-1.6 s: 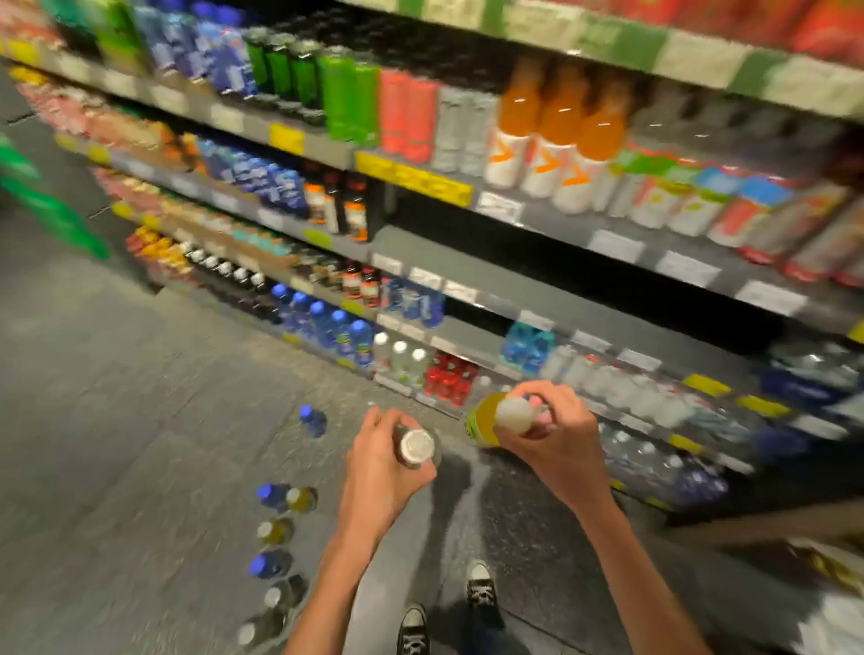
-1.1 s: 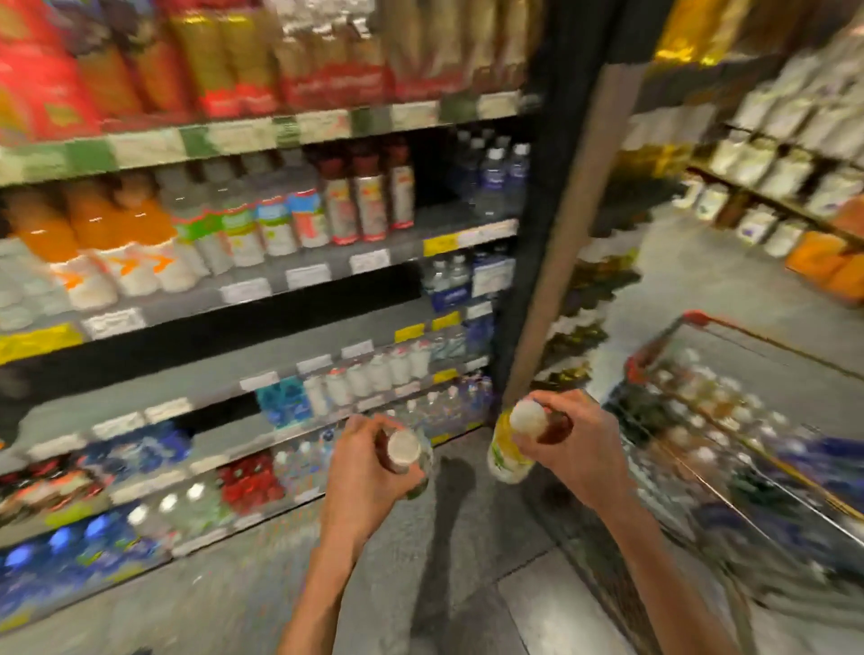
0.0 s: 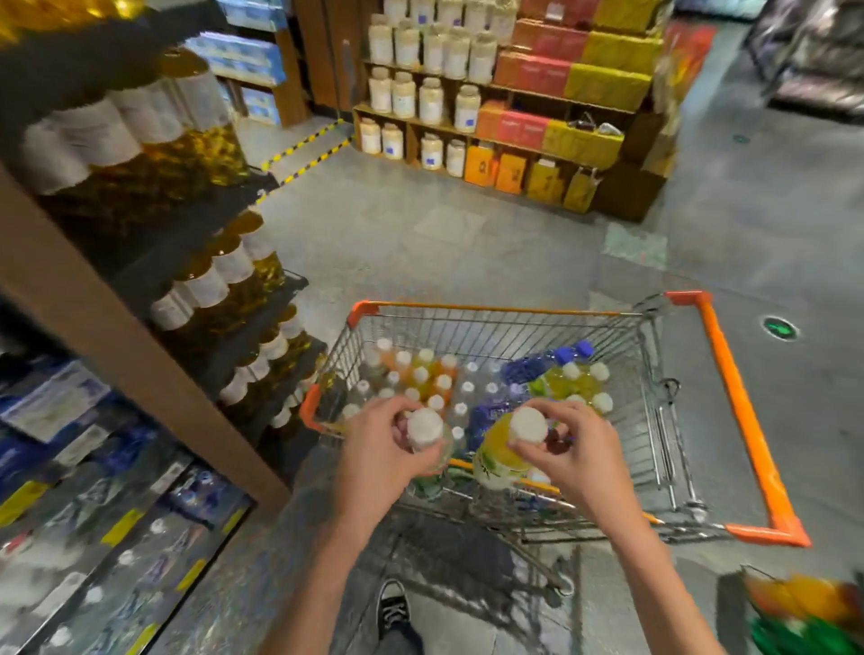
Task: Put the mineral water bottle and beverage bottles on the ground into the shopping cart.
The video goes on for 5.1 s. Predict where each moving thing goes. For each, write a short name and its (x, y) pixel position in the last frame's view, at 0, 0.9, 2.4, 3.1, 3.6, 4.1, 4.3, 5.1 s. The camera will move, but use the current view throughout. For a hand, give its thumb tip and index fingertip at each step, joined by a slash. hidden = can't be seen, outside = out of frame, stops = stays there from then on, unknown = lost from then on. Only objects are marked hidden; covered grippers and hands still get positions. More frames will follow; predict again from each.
green-label water bottle: (427, 454) (511, 342) hidden hidden hidden hidden hidden hidden
yellow drink bottle: (505, 450) (524, 329) (526, 350) stops
left hand: (441, 449)/(427, 419) (518, 351)/(508, 333) (336, 487)/(337, 484) outside unknown
right hand: (507, 448)/(519, 414) (536, 319)/(542, 306) (361, 405)/(355, 394) outside unknown

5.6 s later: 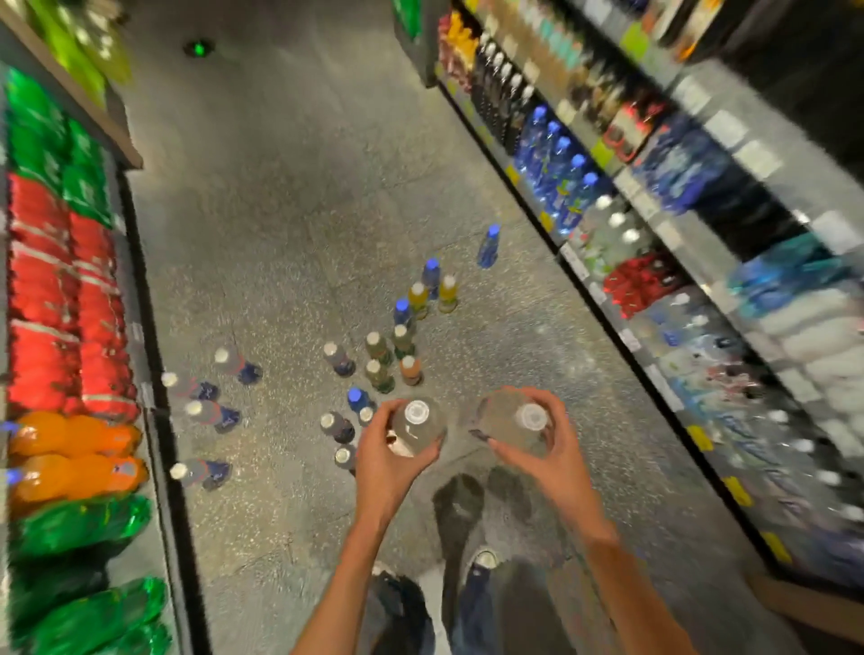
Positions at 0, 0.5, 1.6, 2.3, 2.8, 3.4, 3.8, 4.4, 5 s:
cloudy white drink bottle: (414, 425) (835, 308) hidden hidden outside outside outside outside outside
cloudy white drink bottle: (512, 420) outside hidden hidden hidden outside outside outside outside
left hand: (445, 444)/(414, 407) (854, 368)/(760, 239) unknown
right hand: (493, 448)/(516, 400) outside unknown

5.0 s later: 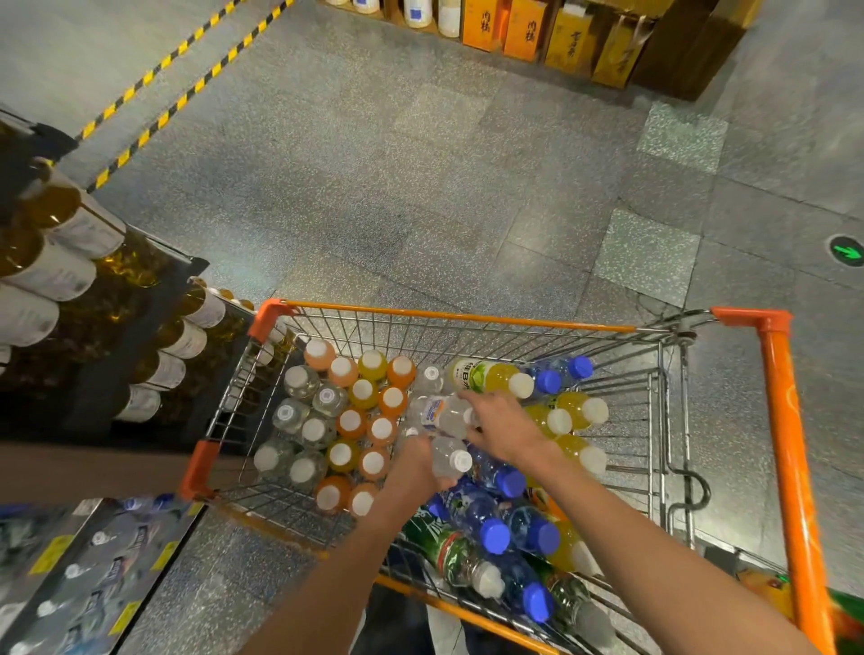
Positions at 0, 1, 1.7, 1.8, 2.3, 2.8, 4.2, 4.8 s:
left hand: (452, 477)/(438, 443) outside outside outside outside outside unknown
right hand: (468, 431)/(459, 385) outside unknown

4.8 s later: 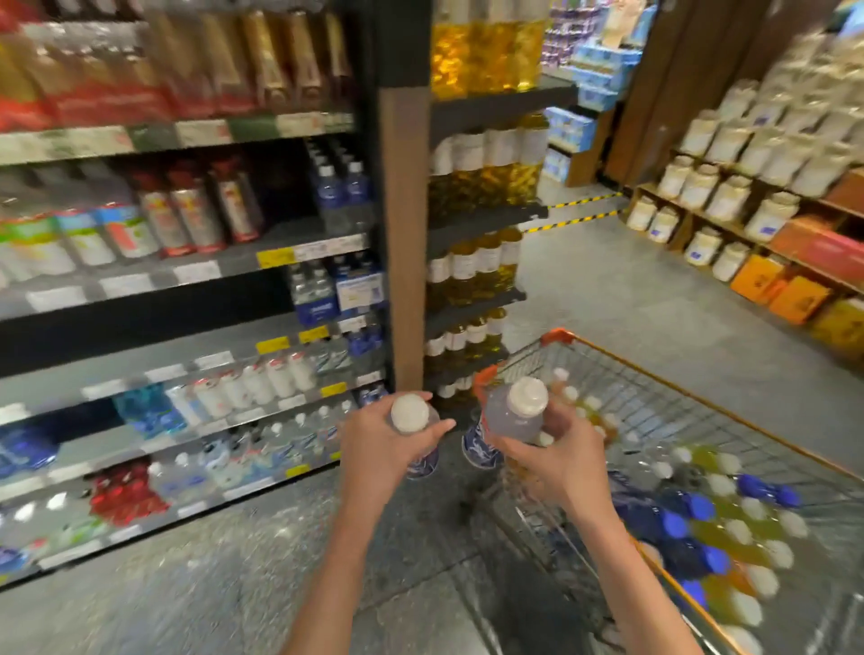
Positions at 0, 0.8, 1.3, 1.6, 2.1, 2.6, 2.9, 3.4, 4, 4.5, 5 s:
navy-label bottle with white cap: (416, 435) (614, 371) (625, 398) (640, 425) (647, 435) (645, 436) stops
navy-label bottle with white cap: (504, 421) (714, 395) (687, 397) (671, 416) (676, 409) (691, 426) stops
left hand: (452, 426)/(429, 406) (645, 374)/(637, 357) (648, 396)/(642, 376) (664, 425)/(652, 400) (662, 435)/(660, 407) (662, 437)/(658, 410) (664, 433)/(652, 405) (588, 384)/(582, 381) (393, 475)/(392, 474) outside outside
right hand: (487, 441)/(515, 394) (700, 387)/(732, 381) (678, 384)/(709, 383) (662, 402)/(688, 406) (690, 395)/(704, 404) (706, 416)/(716, 419) (722, 411)/(736, 413) (634, 364)/(636, 360) (444, 414)/(443, 409) outside outside

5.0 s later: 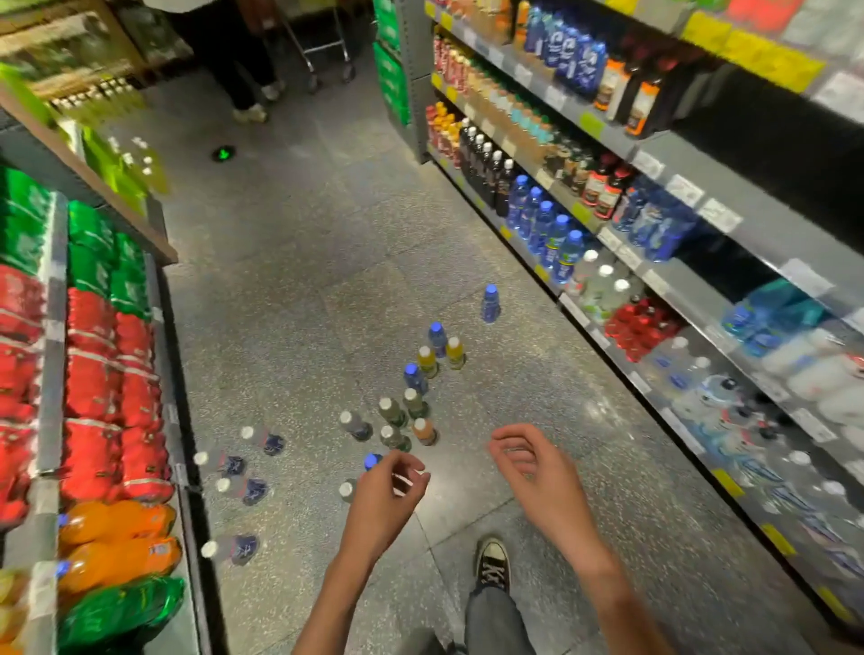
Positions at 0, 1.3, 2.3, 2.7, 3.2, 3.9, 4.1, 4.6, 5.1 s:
green-label water bottle: (394, 438) (396, 438) (487, 262) (647, 347) outside hidden hidden hidden outside
peach drink bottle: (425, 431) (429, 428) (585, 278) (774, 456) outside hidden hidden hidden hidden
left hand: (426, 476)/(423, 476) (404, 444)/(391, 429) (508, 280)/(494, 220) (649, 391)/(679, 322) outside unknown
right hand: (492, 449)/(494, 440) (420, 437)/(425, 421) (558, 285)/(608, 243) (721, 444)/(828, 440) unknown

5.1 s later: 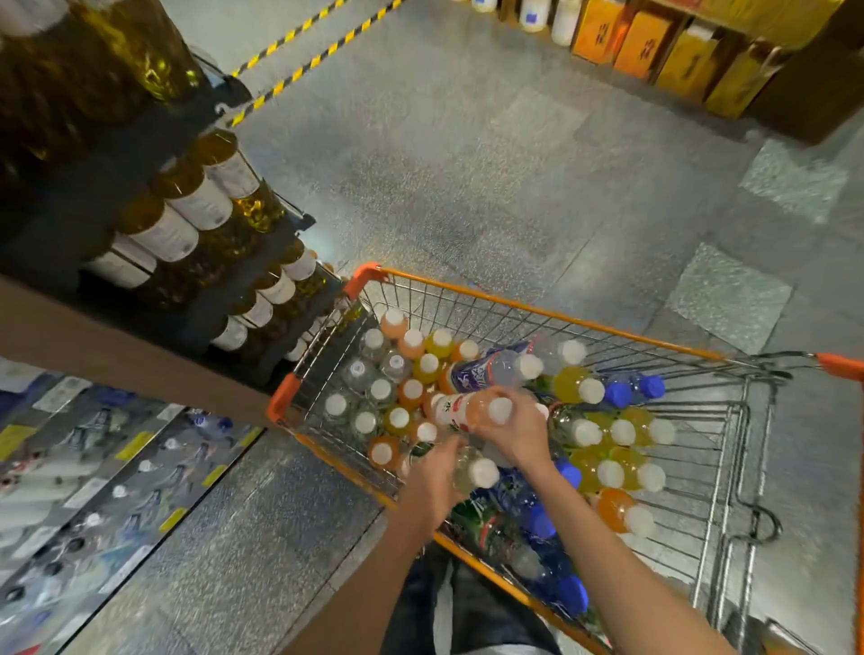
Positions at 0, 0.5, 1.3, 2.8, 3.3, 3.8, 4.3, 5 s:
green-label water bottle: (466, 470) (476, 480) (464, 475) (456, 514) (456, 514) hidden hidden hidden
peach drink bottle: (470, 409) (461, 417) (465, 421) (455, 467) (455, 467) hidden hidden hidden
left hand: (474, 492)/(469, 441) (478, 509)/(457, 452) (488, 475)/(461, 464) (385, 499)/(384, 503) outside outside outside outside
right hand: (468, 431)/(485, 400) (465, 439)/(478, 407) (477, 447)/(469, 413) (421, 470)/(416, 449) outside outside outside outside

